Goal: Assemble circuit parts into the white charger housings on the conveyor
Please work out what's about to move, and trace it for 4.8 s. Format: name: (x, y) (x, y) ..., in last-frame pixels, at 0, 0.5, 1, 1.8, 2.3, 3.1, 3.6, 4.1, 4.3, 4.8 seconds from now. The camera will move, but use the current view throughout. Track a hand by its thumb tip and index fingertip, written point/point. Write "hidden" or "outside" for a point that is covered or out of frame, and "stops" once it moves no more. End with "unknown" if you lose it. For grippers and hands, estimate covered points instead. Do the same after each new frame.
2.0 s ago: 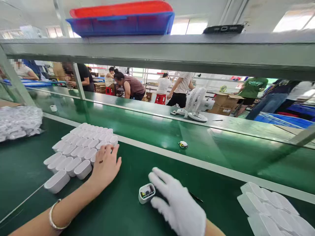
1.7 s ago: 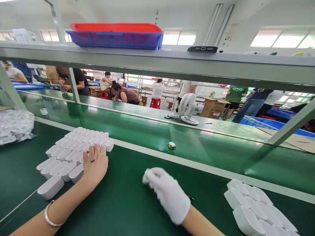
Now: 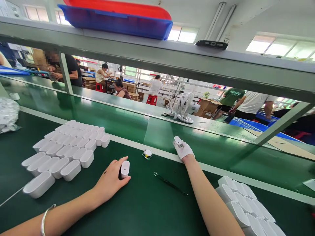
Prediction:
white charger housing with circuit: (178, 141) (177, 142) (160, 138) (117, 129) stops
white charger housing: (125, 168) (124, 169) (125, 170) (121, 162) (120, 161) (124, 166) (126, 169) (130, 167) (129, 171) (128, 168)
small circuit board: (147, 154) (147, 154) (147, 154) (134, 159) (125, 161) (126, 164) (128, 165) (130, 165) (130, 168) (129, 166)
black tweezers: (170, 184) (170, 184) (170, 184) (170, 184) (170, 184) (170, 184) (170, 184) (170, 184) (171, 186) (140, 162)
left hand: (128, 174)/(128, 157) (127, 175)/(128, 159) (130, 176)/(129, 159) (123, 167)/(126, 152) (121, 164)/(126, 151) (125, 165)/(129, 156) (130, 172)/(133, 158) (131, 172)/(135, 160) (131, 173)/(133, 159) (129, 164)/(130, 152)
right hand: (181, 139)/(178, 136) (178, 138)/(175, 137) (157, 143)/(157, 137) (137, 159)/(137, 152) (130, 166)/(128, 156) (123, 172)/(120, 159) (122, 170)/(125, 167) (135, 162)/(146, 175) (161, 180)/(172, 180) (141, 161)/(139, 165)

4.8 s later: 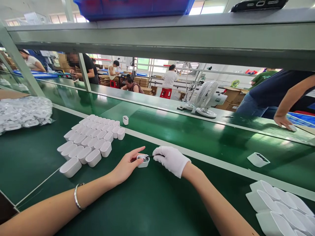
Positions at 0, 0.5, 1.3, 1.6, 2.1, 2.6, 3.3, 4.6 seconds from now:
white charger housing: (143, 161) (143, 162) (145, 162) (145, 162) (145, 162) (146, 163) (146, 164) (156, 152)
small circuit board: (145, 159) (144, 159) (146, 160) (145, 159) (146, 160) (146, 160) (146, 161) (156, 149)
black tweezers: (156, 155) (149, 155) (149, 156) (151, 155) (150, 155) (150, 156) (151, 156) hidden
left hand: (144, 157)/(145, 146) (144, 157)/(141, 142) (146, 161)/(147, 152) (145, 160)/(147, 152) (145, 161)/(147, 152) (146, 161)/(147, 152) (145, 162)/(147, 152) (120, 141)/(128, 137)
right hand: (156, 155)/(154, 159) (153, 155)/(152, 159) (153, 153)/(154, 156) (158, 152)/(156, 156) (156, 152)/(154, 156) (157, 154)/(156, 158) (157, 154)/(156, 158) (153, 150)/(148, 142)

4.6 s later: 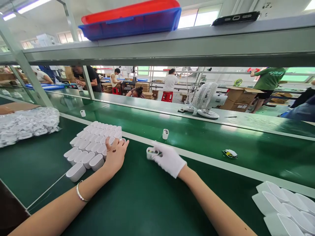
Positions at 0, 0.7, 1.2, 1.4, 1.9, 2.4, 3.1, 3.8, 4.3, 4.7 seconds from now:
white charger housing: (152, 153) (54, 124) stops
white charger housing: hidden (138, 156) (138, 157) (138, 155) (133, 154) (134, 155) (143, 163) stops
small circuit board: (152, 151) (179, 135) stops
small circuit board: (230, 153) (203, 143) (186, 136) (154, 145) (140, 158) (139, 157) (144, 161) (146, 161) (143, 160) (142, 160)
black tweezers: hidden (178, 176) (178, 176) (178, 176) (178, 176) (178, 176) (178, 176) (178, 176) (169, 167) (152, 155)
left hand: (121, 145)/(129, 141) (140, 164)/(136, 143) (139, 164)/(140, 149) (137, 161)/(141, 147) (134, 156)/(140, 148) (132, 157)/(141, 149) (146, 172)/(149, 151) (145, 167)/(149, 159) (143, 160)/(142, 164) (144, 164)/(145, 159)
right hand: (153, 153)/(148, 145) (203, 142)/(214, 137) (182, 136)/(183, 134) (155, 149)/(155, 140) (146, 160)/(143, 152) (144, 159)/(137, 152) (139, 164)/(141, 160) (141, 158)/(143, 164) (170, 169)/(175, 169) (157, 154)/(156, 157)

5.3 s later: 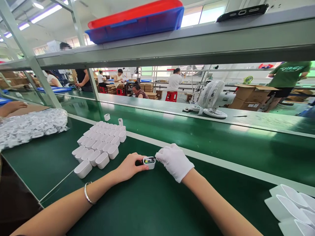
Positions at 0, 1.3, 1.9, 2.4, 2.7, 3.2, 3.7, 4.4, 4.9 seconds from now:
white charger housing: (149, 163) (147, 169) (196, 148) (193, 160) stops
small circuit board: (149, 160) (146, 167) (197, 145) (194, 156) stops
black tweezers: (156, 157) hidden (180, 171) (180, 171) (180, 171) hidden hidden hidden hidden
left hand: (149, 167)/(152, 162) (152, 171)/(153, 165) (152, 173)/(151, 166) (160, 140)/(163, 143) (170, 154)/(175, 152) stops
right hand: (161, 157)/(161, 161) (147, 164)/(149, 165) (195, 143)/(199, 143) (202, 140)/(203, 151) (213, 145)/(222, 158) (179, 156)/(182, 156) (197, 161)/(201, 160) (203, 158)/(208, 158) (205, 157)/(211, 158)

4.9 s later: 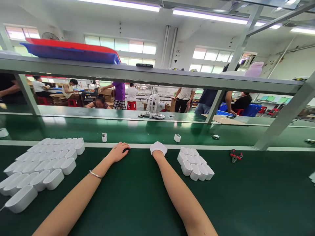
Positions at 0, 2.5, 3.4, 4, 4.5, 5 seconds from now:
black smartphone: (144, 66) (138, 75) (143, 73) (147, 72) (145, 74) (144, 77)
left hand: (128, 149)/(130, 149) (144, 87)/(128, 75) (151, 86)/(142, 80) (151, 81)/(149, 76) (138, 69)/(146, 72) (136, 71)/(143, 76)
right hand: (151, 146)/(155, 146) (141, 146)/(140, 149) stops

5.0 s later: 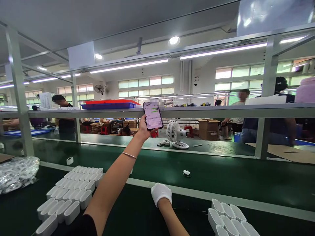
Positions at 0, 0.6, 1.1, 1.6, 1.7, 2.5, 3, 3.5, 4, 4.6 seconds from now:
black smartphone: (153, 116) (152, 116) (152, 118) (162, 142) (164, 144) (165, 143) (163, 142) (162, 142) (161, 142) (164, 144)
left hand: (146, 113)/(153, 115) (150, 113)/(153, 116) (145, 116)/(152, 118) (152, 141)/(162, 146) (153, 141)/(163, 146) (154, 140)/(163, 145) (152, 139)/(163, 144) (152, 137)/(161, 141) (154, 146)/(152, 134) (156, 159)/(156, 133)
right hand: (156, 186)/(154, 189) (155, 187)/(154, 190) (158, 172)/(157, 174) (164, 147)/(174, 133) (163, 147)/(170, 134) (165, 147)/(175, 132) (162, 148)/(168, 133) (158, 149)/(164, 134) (163, 149)/(174, 133) (163, 152)/(176, 133)

